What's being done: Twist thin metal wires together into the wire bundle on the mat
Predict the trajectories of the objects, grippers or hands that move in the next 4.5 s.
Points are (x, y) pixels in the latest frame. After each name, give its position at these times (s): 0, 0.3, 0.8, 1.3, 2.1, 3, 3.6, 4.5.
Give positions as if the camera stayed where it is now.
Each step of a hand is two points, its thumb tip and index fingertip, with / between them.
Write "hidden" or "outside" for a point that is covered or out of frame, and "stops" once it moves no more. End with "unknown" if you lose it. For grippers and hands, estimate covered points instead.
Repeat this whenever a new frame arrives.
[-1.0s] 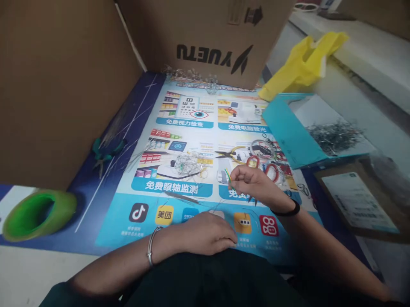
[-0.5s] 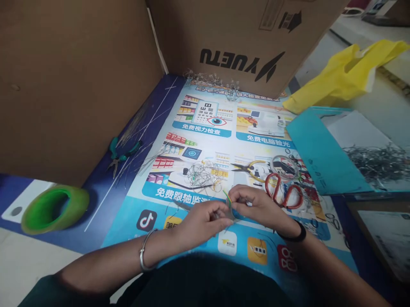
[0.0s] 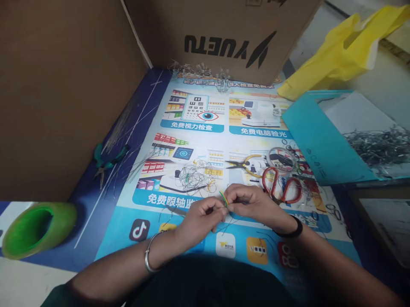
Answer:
thin green-coated wire: (224, 200) (223, 200) (221, 203) (206, 195) (221, 206) (222, 203) (223, 208) (224, 210)
thin yellow wire strip: (223, 197) (223, 200) (227, 205) (241, 180) hidden hidden hidden hidden
left hand: (228, 210)/(223, 219) (227, 210)/(220, 211) (223, 210)/(216, 216) (210, 204)/(206, 208) (222, 214)/(216, 220) (218, 210)/(215, 213) (219, 211)/(215, 213) (219, 214)/(221, 218)
right hand: (228, 207)/(230, 209) (227, 211)/(229, 213) (230, 203)/(233, 206) (238, 186)/(241, 190) (223, 210)/(217, 211) (229, 210)/(227, 211) (228, 210)/(223, 216) (245, 158)/(248, 159)

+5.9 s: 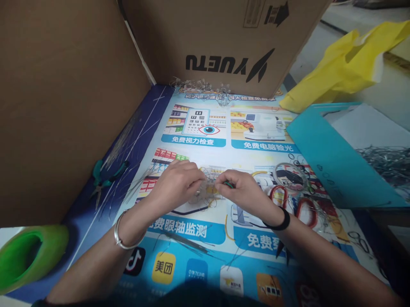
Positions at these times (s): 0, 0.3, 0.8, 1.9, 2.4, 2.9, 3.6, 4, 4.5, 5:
tangled silver wire bundle: (204, 189) (205, 186) (208, 184) (209, 183) (209, 182) (209, 181) (207, 177) (209, 178) (206, 179) (206, 180)
thin green-coated wire: (227, 183) (227, 189) (226, 190) (219, 185) (218, 184) (217, 185) (214, 190) (215, 188) (211, 188) (208, 190)
left hand: (200, 178)/(203, 182) (200, 180)/(203, 180) (199, 188)/(206, 186) (205, 190)/(209, 181) (208, 194)/(210, 181) (213, 190)/(209, 184) (207, 189)/(203, 184) (208, 189)/(205, 185) (207, 191)/(205, 188) (207, 193)/(207, 189)
right hand: (220, 186)/(217, 191) (219, 188)/(216, 194) (219, 186)/(216, 191) (219, 192)/(216, 190) (220, 191)/(217, 190) (220, 195)/(214, 192) (224, 191)/(217, 191) (228, 194)/(220, 189) (220, 193)/(211, 189) (216, 193)/(207, 188)

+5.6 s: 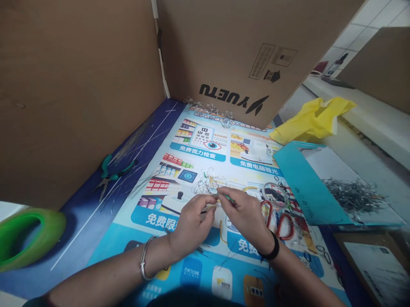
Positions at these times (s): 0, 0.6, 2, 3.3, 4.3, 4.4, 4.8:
tangled silver wire bundle: (209, 188) (212, 191) (215, 206) (215, 203) (215, 204) (215, 204) (218, 207)
left hand: (211, 207)/(216, 203) (209, 200)/(215, 195) (214, 196)/(209, 203) (212, 206)/(216, 212) (214, 207)/(209, 204) (210, 207)/(208, 206) (208, 204)/(212, 208)
right hand: (224, 195)/(217, 191) (222, 195)/(217, 193) (226, 200)/(218, 198) (223, 208)/(220, 215) (220, 211)/(219, 214) (220, 211)/(219, 214) (225, 201)/(218, 198)

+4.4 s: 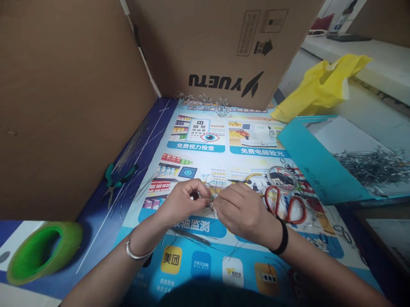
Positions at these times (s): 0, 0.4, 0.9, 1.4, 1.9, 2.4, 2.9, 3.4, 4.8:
left hand: (209, 202)/(206, 201) (206, 198)/(209, 203) (207, 198)/(212, 201) (196, 186)/(203, 187) (200, 192)/(202, 200) (211, 195)/(210, 204) (211, 193)/(216, 198) (208, 190)/(208, 199) (208, 202)/(210, 207)
right hand: (217, 204)/(217, 208) (222, 194)/(214, 191) (220, 196)/(212, 191) (226, 195)/(219, 198) (224, 192)/(218, 193) (222, 193)/(218, 198) (223, 194)/(218, 199) (220, 199)/(218, 205) (220, 214)/(212, 209)

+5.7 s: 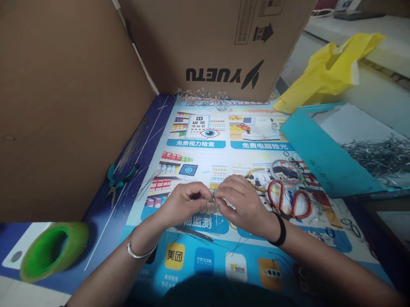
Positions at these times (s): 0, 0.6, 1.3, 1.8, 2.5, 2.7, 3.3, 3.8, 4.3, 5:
tangled silver wire bundle: (212, 203) (210, 202) (208, 202) (211, 203) (213, 204) (213, 203) (214, 203) (213, 202) (210, 193) (214, 191)
thin green-coated wire: (213, 193) (211, 196) (210, 200) (212, 196) (214, 197) (214, 197) (214, 198) (214, 199) (214, 197) (219, 184)
left hand: (213, 204)/(210, 204) (212, 197)/(205, 196) (209, 199)/(204, 196) (205, 197)/(209, 200) (209, 197)/(213, 203) (209, 198)/(212, 202) (210, 199)/(214, 203) (210, 197)/(213, 199) (205, 187)/(206, 191) (204, 195)/(207, 199)
right hand: (218, 196)/(215, 201) (215, 202)/(212, 206) (216, 200)/(211, 203) (219, 193)/(212, 194) (219, 194)/(217, 200) (222, 194)/(218, 200) (219, 195)/(213, 199) (224, 195)/(218, 199) (224, 199)/(220, 205) (228, 188)/(223, 191)

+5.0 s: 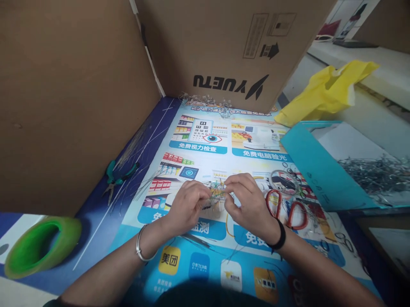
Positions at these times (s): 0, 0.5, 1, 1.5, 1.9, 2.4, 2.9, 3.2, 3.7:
thin green-coated wire: (221, 189) (223, 193) (222, 198) (220, 197) (218, 196) (216, 199) (220, 199) (220, 200) (224, 209)
left hand: (206, 199)/(209, 203) (209, 212)/(216, 216) (212, 220)/(220, 220) (211, 220)/(221, 218) (203, 203)/(208, 202) (201, 195)/(204, 185) (202, 196)/(205, 198) (203, 196)/(205, 201) (205, 200)/(210, 204)
right hand: (230, 194)/(225, 197) (230, 196)/(223, 196) (230, 198)/(224, 196) (229, 195)/(224, 193) (229, 196)/(223, 194) (227, 203)/(220, 201) (235, 189)/(229, 186) (226, 189)/(221, 183) (223, 190)/(218, 192)

